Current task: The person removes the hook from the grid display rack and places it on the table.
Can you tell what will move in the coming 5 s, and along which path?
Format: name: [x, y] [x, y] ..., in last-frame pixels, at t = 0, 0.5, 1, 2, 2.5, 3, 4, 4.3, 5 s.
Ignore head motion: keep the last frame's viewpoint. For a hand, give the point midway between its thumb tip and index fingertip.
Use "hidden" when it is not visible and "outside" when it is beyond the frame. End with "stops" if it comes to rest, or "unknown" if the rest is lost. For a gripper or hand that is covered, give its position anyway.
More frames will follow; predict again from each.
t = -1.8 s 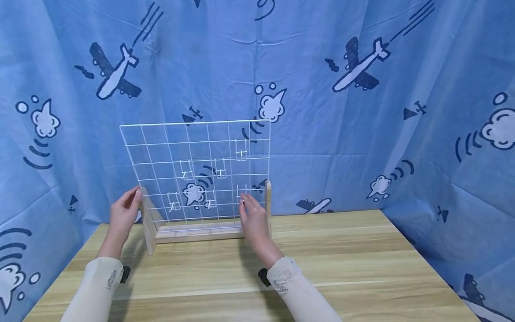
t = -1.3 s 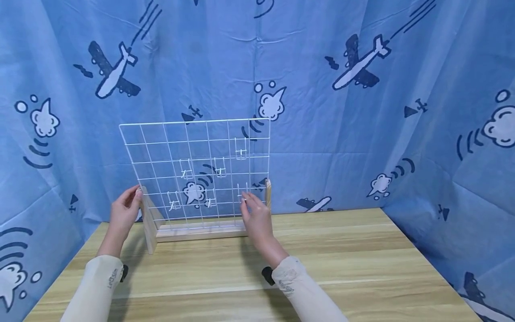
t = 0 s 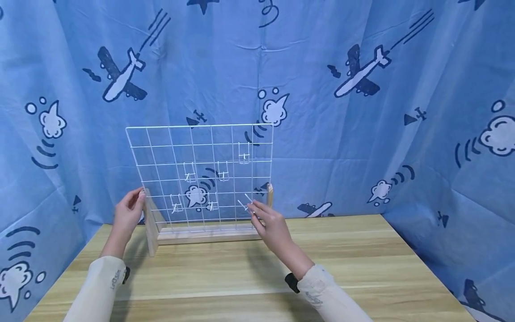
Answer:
white wire hook: [249, 205] [249, 214] [251, 222] [251, 235] [253, 241] [252, 245] [252, 247] stops
right hand: [258, 209] [258, 220] [260, 227] [261, 239] [262, 243] [263, 249] [261, 253] [261, 255] [259, 259]

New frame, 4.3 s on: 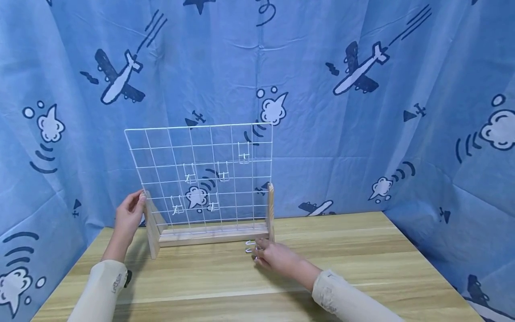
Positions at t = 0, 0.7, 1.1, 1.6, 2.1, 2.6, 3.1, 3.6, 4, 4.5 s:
right hand: [263, 255] [261, 259] [260, 264] [260, 265] [257, 258] [256, 237] [255, 214] [257, 184] [257, 165] [253, 156]

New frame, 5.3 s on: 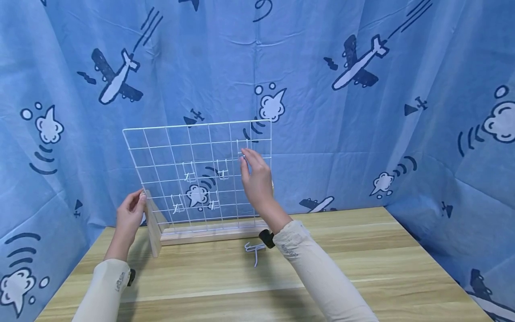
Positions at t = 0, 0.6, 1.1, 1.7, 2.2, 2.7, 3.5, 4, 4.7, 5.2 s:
white wire hook: [243, 151] [243, 150] [244, 146] [243, 148] [246, 158] [246, 172] [242, 192] [237, 201] [233, 213] [230, 219]
right hand: [250, 153] [249, 153] [251, 151] [250, 153] [254, 164] [254, 179] [251, 199] [247, 208] [242, 220] [241, 223]

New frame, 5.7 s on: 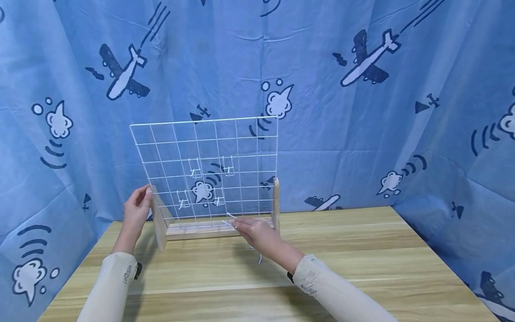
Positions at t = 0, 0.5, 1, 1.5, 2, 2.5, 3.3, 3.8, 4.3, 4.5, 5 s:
white wire hook: [233, 221] [230, 227] [230, 234] [232, 239] [234, 242] [234, 243] [234, 246] stops
right hand: [244, 227] [242, 232] [242, 239] [244, 243] [246, 245] [244, 250] [242, 260] [243, 261] [242, 259] [243, 258] [243, 234]

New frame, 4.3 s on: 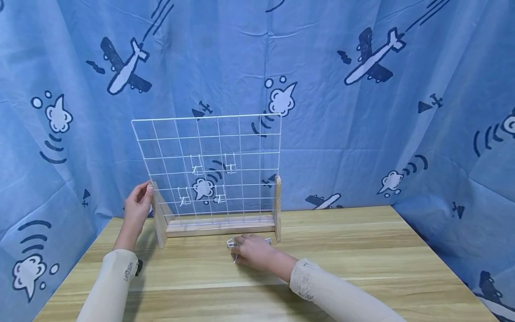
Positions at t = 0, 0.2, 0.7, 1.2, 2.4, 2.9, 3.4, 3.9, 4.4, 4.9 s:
right hand: [243, 257] [244, 256] [244, 232] [248, 209] [241, 171] [239, 169] [238, 167] stops

